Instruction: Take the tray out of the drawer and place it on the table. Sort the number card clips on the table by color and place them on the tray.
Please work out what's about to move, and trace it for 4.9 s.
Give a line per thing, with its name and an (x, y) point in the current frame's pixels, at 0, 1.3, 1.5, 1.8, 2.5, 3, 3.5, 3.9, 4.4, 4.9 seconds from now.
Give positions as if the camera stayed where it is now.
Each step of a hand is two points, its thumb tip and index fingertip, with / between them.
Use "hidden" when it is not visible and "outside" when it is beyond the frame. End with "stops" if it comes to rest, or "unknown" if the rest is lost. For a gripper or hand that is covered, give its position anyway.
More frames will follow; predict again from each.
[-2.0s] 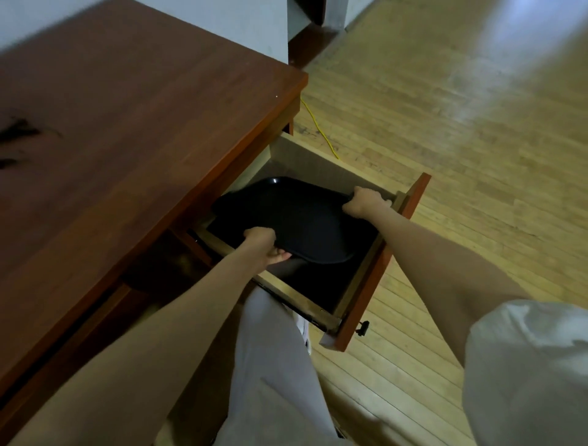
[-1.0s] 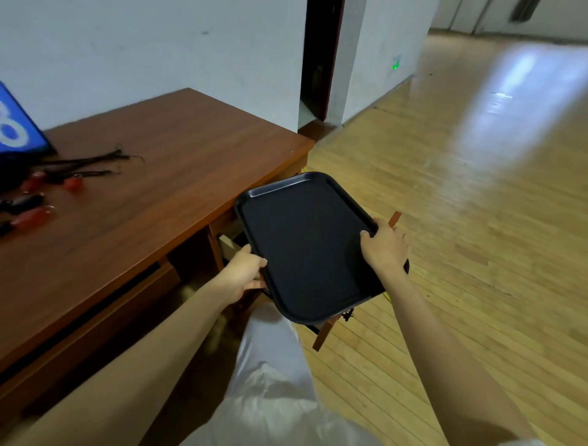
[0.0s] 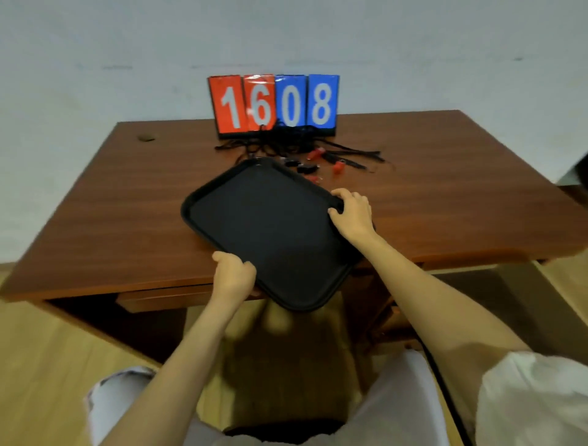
black plastic tray: (274, 232) (254, 237) (281, 228) (292, 222) stops
blue whistle-shaped clip: (256, 165) (256, 165) (256, 165) (256, 165) (256, 165) (256, 165) hidden hidden hidden (234, 185)
blue whistle-shaped clip: (270, 165) (270, 165) (270, 165) (270, 165) (270, 165) (270, 165) (273, 166) (276, 167) (279, 168) (277, 181)
left hand: (245, 263)/(229, 257) (246, 252)/(235, 239) (279, 247)/(270, 246) (252, 225)/(244, 211) (251, 219)/(245, 205) (259, 173)/(255, 161) (259, 161)/(251, 156) (246, 147)/(250, 139) (244, 189)/(243, 177) (236, 193)/(239, 179)
right hand: (332, 207)/(334, 192) (294, 245)/(301, 224) (324, 223)/(325, 208) (311, 215)/(325, 199) (311, 214)/(326, 198) (286, 170)/(284, 154) (268, 159)/(270, 159) (281, 154)/(278, 152) (275, 169)/(271, 160) (273, 186)/(270, 173)

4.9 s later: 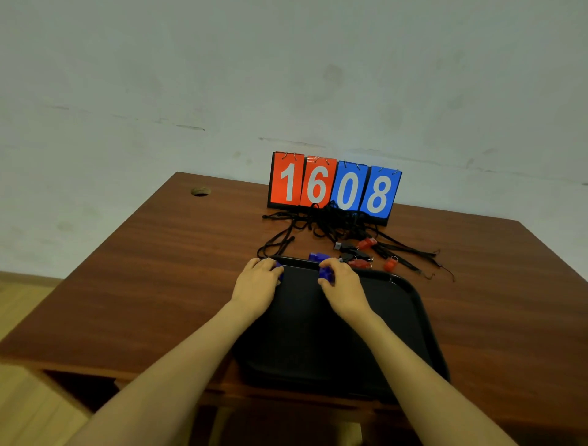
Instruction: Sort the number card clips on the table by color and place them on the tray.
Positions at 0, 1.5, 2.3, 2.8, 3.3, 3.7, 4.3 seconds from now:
blue whistle-shaped clip: (326, 274) (289, 269) hidden hidden hidden (287, 266) (287, 266)
blue whistle-shaped clip: (318, 257) (318, 257) (318, 257) (324, 253) (323, 256) (319, 277) (309, 278)
black whistle-shaped clip: (338, 263) (338, 263) (338, 263) (336, 255) (338, 251) (355, 248) (348, 284)
left hand: (278, 276)/(283, 260) (267, 279)/(275, 259) (312, 263)/(319, 250) (317, 252)/(318, 246) (325, 254)/(322, 239) (322, 304)/(313, 288) (295, 318)/(308, 294)
right hand: (320, 277)/(319, 261) (286, 270)/(289, 261) (349, 256)/(354, 246) (335, 253)/(341, 244) (335, 253)/(342, 242) (348, 251)/(356, 234) (344, 287)/(345, 271)

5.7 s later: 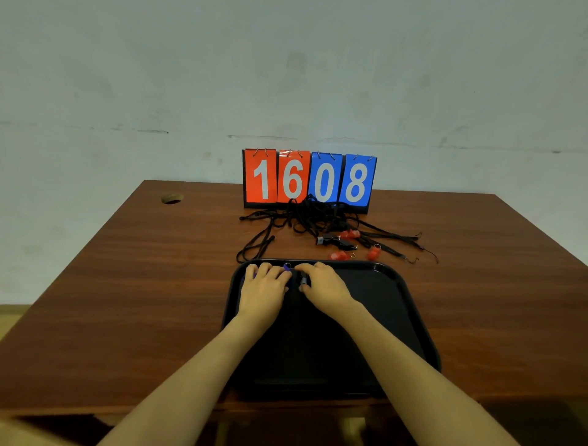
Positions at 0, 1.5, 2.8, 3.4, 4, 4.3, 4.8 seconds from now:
black whistle-shaped clip: (327, 241) hidden (326, 281) (322, 284) (318, 280) stops
black whistle-shaped clip: (346, 246) (349, 242) (370, 263) (357, 276) (341, 281) (339, 280) (333, 280)
left hand: (280, 304)/(283, 285) (328, 242)/(332, 227) (337, 290)/(325, 264) (322, 288)/(327, 269) (321, 279)/(322, 266) stops
right hand: (301, 282)/(296, 260) (356, 242)/(352, 235) (370, 262)/(366, 245) (353, 278)/(350, 276) (343, 288)/(335, 279) (341, 287)/(338, 274) (334, 286)/(332, 269)

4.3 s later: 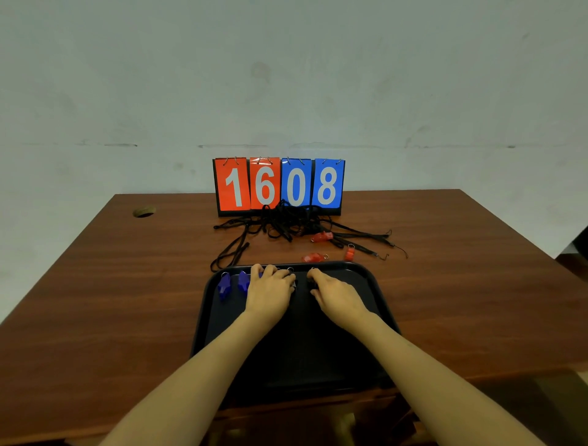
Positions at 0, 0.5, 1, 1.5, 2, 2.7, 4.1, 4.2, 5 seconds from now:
red whistle-shaped clip: (314, 258) (314, 258) (314, 258) (320, 257) (328, 235) (332, 261) (333, 280) (331, 279) (322, 273)
red whistle-shaped clip: (350, 254) (350, 254) (350, 254) (351, 255) (351, 250) (374, 254) (364, 274) (362, 275) (348, 277)
left hand: (293, 280)/(294, 268) (292, 280)/(293, 270) (292, 287)/(295, 266) (319, 250)/(316, 243) (329, 237)/(332, 221) (342, 265)/(344, 260) (322, 322)/(330, 295) (320, 313)/(327, 291) (329, 280)/(327, 271)
right hand: (314, 288)/(310, 276) (307, 288)/(305, 271) (302, 289)/(303, 268) (356, 251)/(348, 242) (359, 250)/(352, 249) (371, 257)/(368, 240) (361, 282)/(360, 259) (357, 281)/(360, 260) (346, 279)/(350, 269)

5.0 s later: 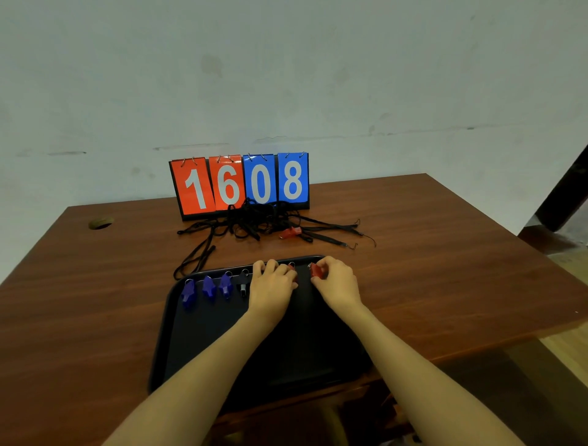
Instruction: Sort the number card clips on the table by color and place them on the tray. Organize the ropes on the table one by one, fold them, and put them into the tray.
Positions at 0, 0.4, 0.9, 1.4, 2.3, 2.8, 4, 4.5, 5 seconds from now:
red whistle-shaped clip: (318, 271) (306, 269) (307, 270) (307, 275) stops
red whistle-shaped clip: (290, 234) (290, 234) (290, 234) (290, 234) (295, 240) (331, 268) (324, 272) stops
left hand: (296, 276)/(294, 268) (296, 276)/(293, 270) (297, 280)/(295, 265) (279, 251)/(280, 235) (291, 243)/(292, 237) (303, 281)/(307, 263) (297, 289)/(311, 263) (301, 268)/(312, 247) (266, 238)/(269, 222)
right hand: (314, 274)/(317, 263) (303, 272)/(309, 260) (301, 270)/(310, 258) (311, 238)/(302, 220) (306, 247)/(295, 236) (327, 282)/(334, 271) (325, 282)/(335, 263) (333, 258)/(332, 239) (297, 228)/(293, 215)

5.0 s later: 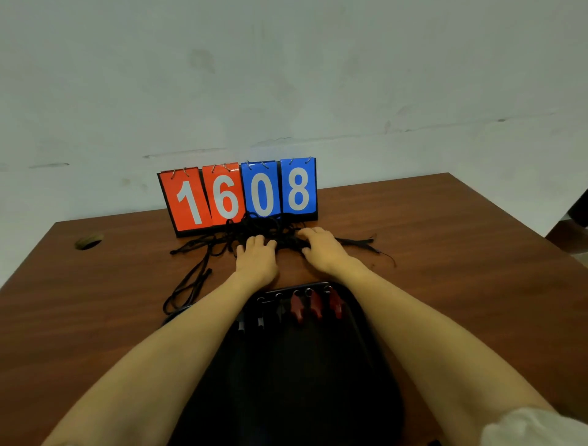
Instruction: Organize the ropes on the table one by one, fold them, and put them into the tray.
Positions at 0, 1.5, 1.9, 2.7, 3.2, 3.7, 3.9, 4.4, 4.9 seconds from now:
black lanyard rope: (287, 240) (260, 170) (276, 231) (270, 219) (268, 244) hidden hidden hidden hidden
black lanyard rope: (318, 258) (318, 258) (318, 258) (318, 258) (326, 257) (293, 194) (282, 158) (255, 127) (264, 156)
left hand: (269, 260)/(272, 240) (222, 189)/(230, 190) (247, 234)/(247, 234) (230, 226)/(231, 227) (287, 270)/(290, 259) (306, 202)/(291, 178) (290, 175)/(292, 188) (239, 141)/(250, 140) (258, 168)/(262, 174)
right hand: (305, 247)/(299, 231) (304, 135)/(291, 134) (312, 229)/(308, 209) (303, 200)/(294, 190) (353, 263)/(355, 254) (302, 167)/(300, 171) (305, 106)/(298, 109) (340, 141)/(317, 146) (259, 174)/(268, 169)

